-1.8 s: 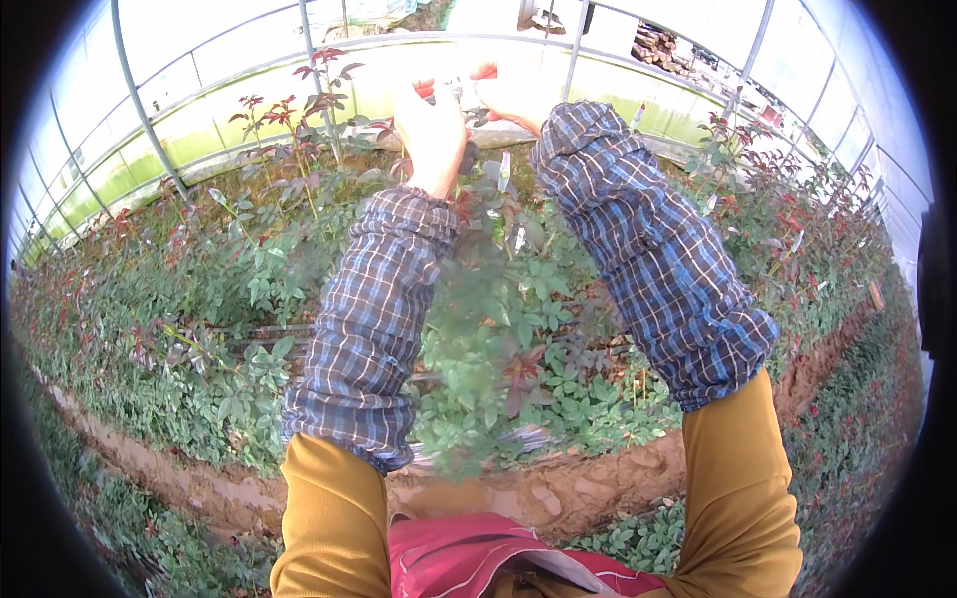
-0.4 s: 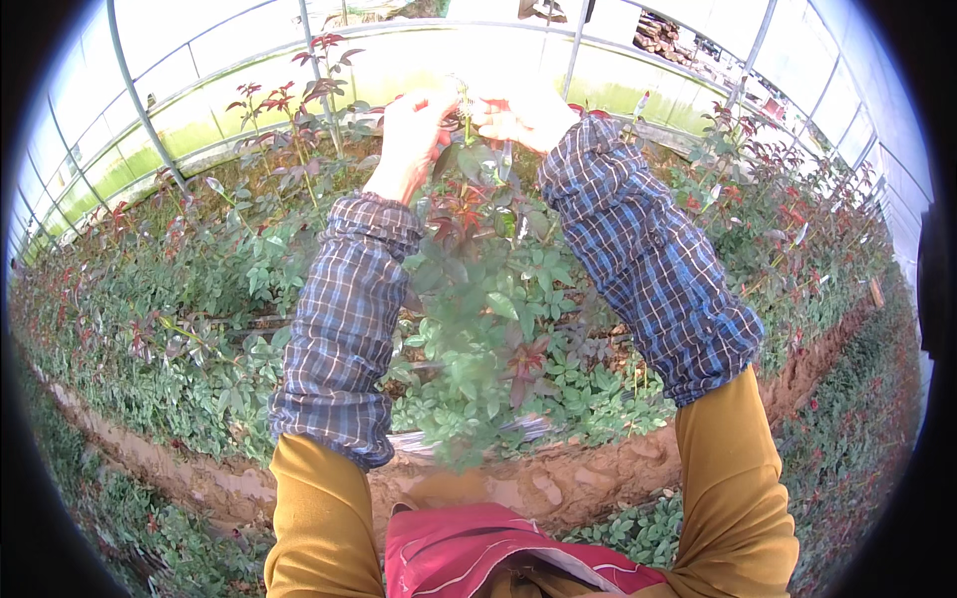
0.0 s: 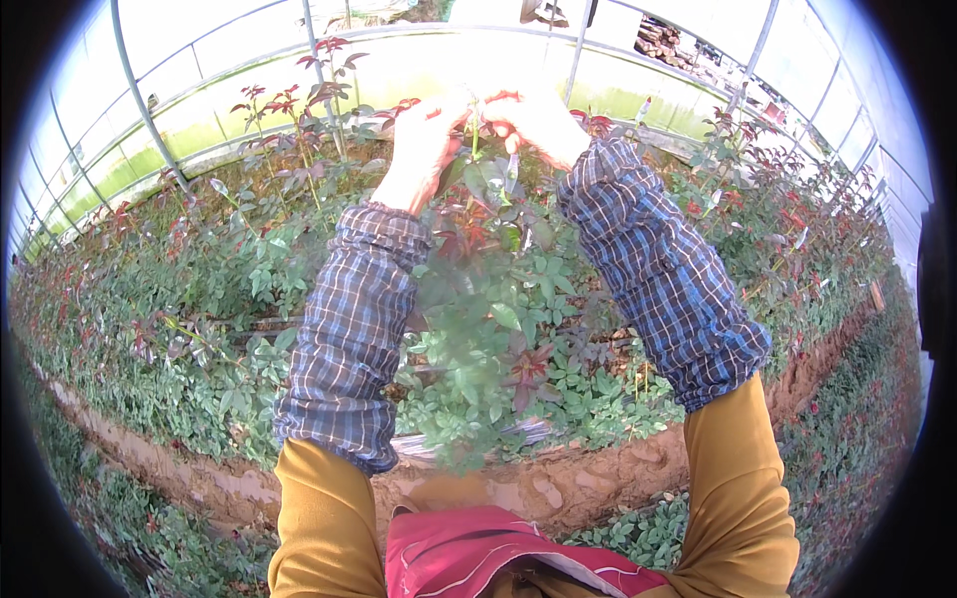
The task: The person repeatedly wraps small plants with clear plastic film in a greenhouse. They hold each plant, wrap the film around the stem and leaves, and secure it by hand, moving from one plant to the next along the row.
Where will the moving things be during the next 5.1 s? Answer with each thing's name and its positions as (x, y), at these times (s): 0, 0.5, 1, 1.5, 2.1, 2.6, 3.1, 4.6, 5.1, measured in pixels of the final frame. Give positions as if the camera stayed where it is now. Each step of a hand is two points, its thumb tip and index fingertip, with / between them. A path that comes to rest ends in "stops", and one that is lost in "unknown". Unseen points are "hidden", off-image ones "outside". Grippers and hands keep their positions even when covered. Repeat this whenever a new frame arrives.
white mesh bud sleeve: (474, 105) (487, 104) (484, 106) (481, 110) (504, 112) (498, 116) (502, 110) hidden (475, 88)
left hand: (466, 103)/(465, 110) (474, 104)/(476, 110) (487, 133)/(494, 130) (483, 145)/(483, 129) (505, 141)/(510, 124) (503, 142)/(506, 124) (507, 142)/(506, 120) (428, 539)/(426, 541) (420, 512)/(415, 511)
right hand: (481, 109)/(477, 104) (500, 113)/(494, 104) (485, 113)/(480, 103) (482, 105)/(479, 90) (507, 102)/(511, 87) (506, 100)/(502, 83) (508, 91)/(507, 76) (468, 543)/(456, 539) (440, 512)/(435, 510)

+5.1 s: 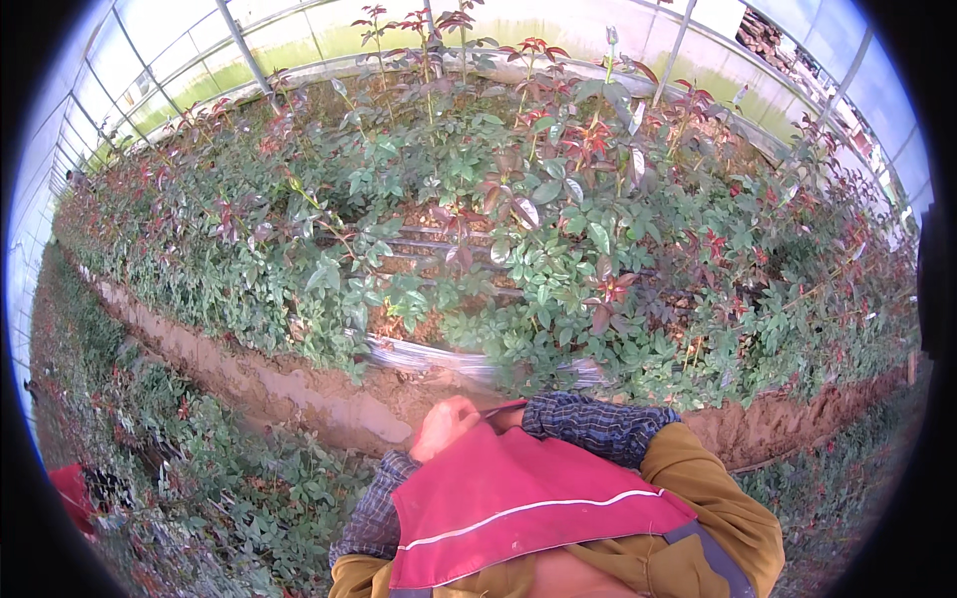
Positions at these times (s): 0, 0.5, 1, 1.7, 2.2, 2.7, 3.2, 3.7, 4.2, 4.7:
bunch of white mesh sleeves: hidden hidden (453, 362) (478, 415) (487, 410) (493, 423) (481, 440) (454, 462) (460, 461) (450, 429)
left hand: (475, 415)/(469, 415) (458, 400)/(457, 398) (447, 346)/(483, 337) (473, 386)/(488, 390) (484, 389)/(511, 385) (494, 396)/(523, 415) (494, 445)/(496, 456) (465, 463)/(468, 465) (472, 456)/(474, 464) (460, 424)/(465, 431)
right hand: (481, 429)/(475, 428) (491, 419)/(489, 413) (457, 376)/(452, 385) (489, 429)/(483, 427) (497, 418)/(494, 392) (517, 415)/(512, 395) (473, 386)/(470, 389) (480, 356)/(486, 353) (484, 354)/(487, 348) (493, 354)/(497, 356)

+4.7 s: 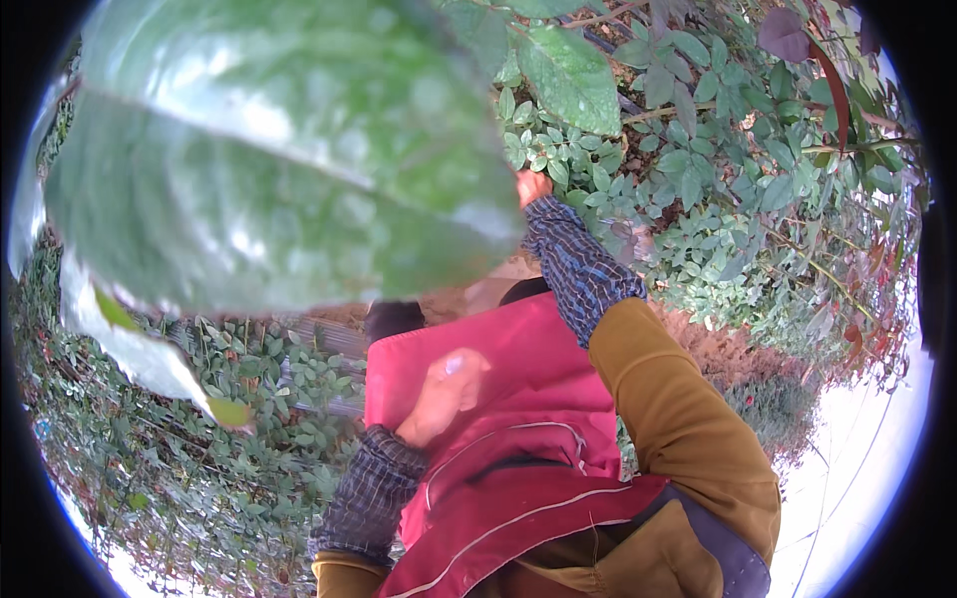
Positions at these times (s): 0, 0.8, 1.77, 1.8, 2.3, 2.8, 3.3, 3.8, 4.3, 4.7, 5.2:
bunch of white mesh sleeves: (453, 363) (461, 184) (449, 201) (443, 203) (657, 566) outside hidden hidden hidden hidden hidden
left hand: (474, 356)/(482, 370) (480, 184)/(478, 191) (451, 193)/(459, 199) (443, 197)/(452, 200) (673, 565)/(672, 554) (749, 596)/outside unknown
right hand: (508, 175)/(512, 177) (501, 191)/(503, 184) (480, 200)/(486, 197) (471, 204)/(478, 200) unknown

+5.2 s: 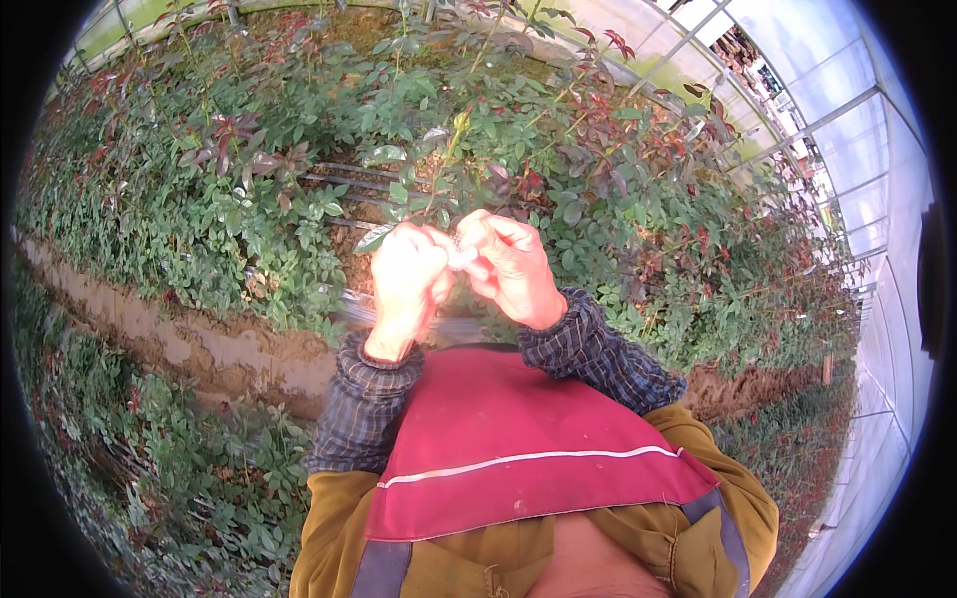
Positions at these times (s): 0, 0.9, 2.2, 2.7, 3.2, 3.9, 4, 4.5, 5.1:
bunch of white mesh sleeves: (440, 259) (393, 97) (387, 110) (406, 106) (395, 112) (341, 316) (337, 331) (380, 328) (317, 379)
white mesh bud sleeve: (462, 259) (464, 111) (431, 102) (448, 94) (452, 94) (455, 107) stops
white mesh bud sleeve: hidden hidden hidden hidden hidden hidden hidden (396, 307) (324, 317)
left hand: (440, 243)/(427, 255) (434, 96)/(432, 104) (412, 102)/(415, 112) (432, 108)/(429, 118) (435, 121)/(437, 117) (345, 299)/(359, 282) (337, 315)/(351, 297) (379, 314)/(396, 313) (341, 358)/(341, 355)
right hand: (477, 225)/(465, 244) (496, 78)/(484, 100) (444, 93)/(445, 112) (452, 114)/(443, 103) (441, 115)/(445, 118) (361, 310)/(355, 301) (354, 322)/(350, 317) (403, 271)/(398, 283) (333, 345)/(332, 341)

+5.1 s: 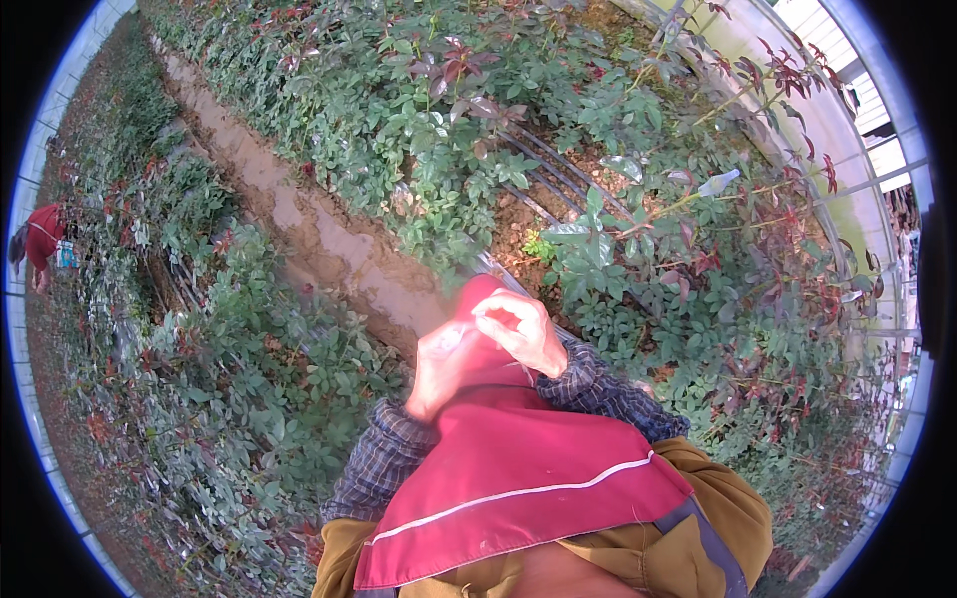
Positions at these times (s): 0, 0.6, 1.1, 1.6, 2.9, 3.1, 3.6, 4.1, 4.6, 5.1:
bunch of white mesh sleeves: (446, 339) (387, 248) (369, 162) (374, 145) (414, 32) (419, 36) (426, 49) (423, 48) (426, 55) (373, 77)
white mesh bud sleeve: (485, 288) (415, 257) (397, 167) (381, 151) (440, 41) (442, 46) (446, 57) (439, 52) (448, 48) (446, 48)
left hand: (480, 333)/(481, 330) (413, 243)/(414, 232) (381, 164)/(379, 170) (384, 135)/(377, 140) (433, 29)/(429, 35) (437, 33)/(434, 39) (440, 47)/(440, 54) (436, 49)/(437, 55) (435, 56)/(438, 63) (365, 83)/(377, 83)
right hand: (482, 320)/(482, 316) (417, 237)/(428, 246) (400, 155)/(405, 182) (390, 134)/(395, 145) (454, 23)/(449, 38) (458, 29)/(454, 40) (455, 44)/(452, 56) (438, 56)/(443, 49) (443, 59)/(446, 59) (437, 62)/(463, 45)

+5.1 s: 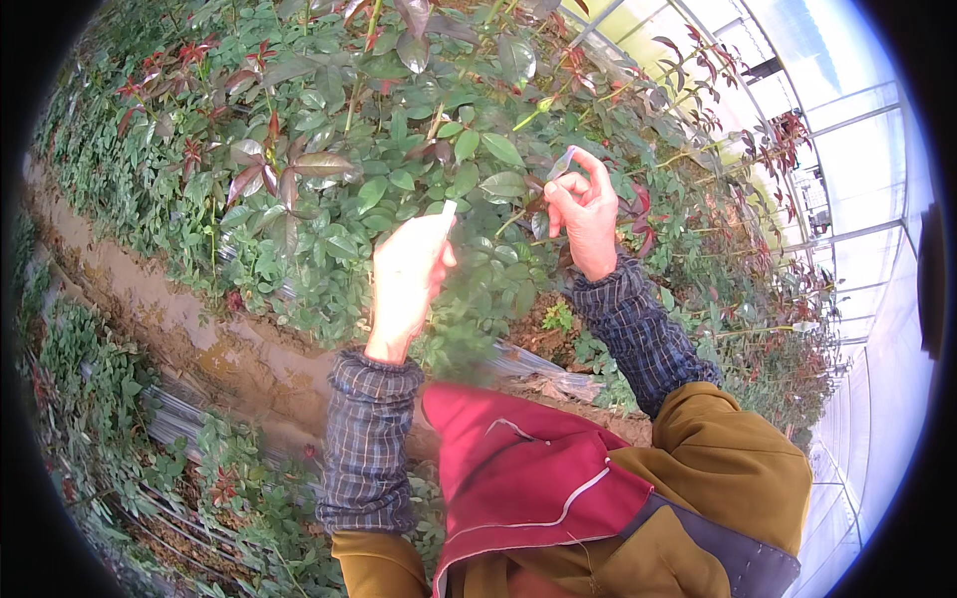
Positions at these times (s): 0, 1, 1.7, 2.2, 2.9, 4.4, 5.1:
bunch of white mesh sleeves: (447, 214) (431, 341) (320, 232) (205, 166) (481, 284) (512, 93) (516, 69)
white mesh bud sleeve: hidden hidden (324, 296) (246, 291) (499, 363) (545, 119) (547, 100)
left hand: (443, 231)/(451, 223) (446, 337)/(438, 332) (346, 253)/(352, 256) (219, 183)/(233, 220) (511, 302)/(506, 295) (531, 102)/(527, 116) (542, 78)/(532, 84)
right hand: (551, 186)/(569, 151) (475, 325)/(452, 318) (371, 227)/(348, 272) (307, 175)/(251, 266) (536, 318)/(522, 313) (583, 117)/(565, 130) (572, 100)/(571, 103)

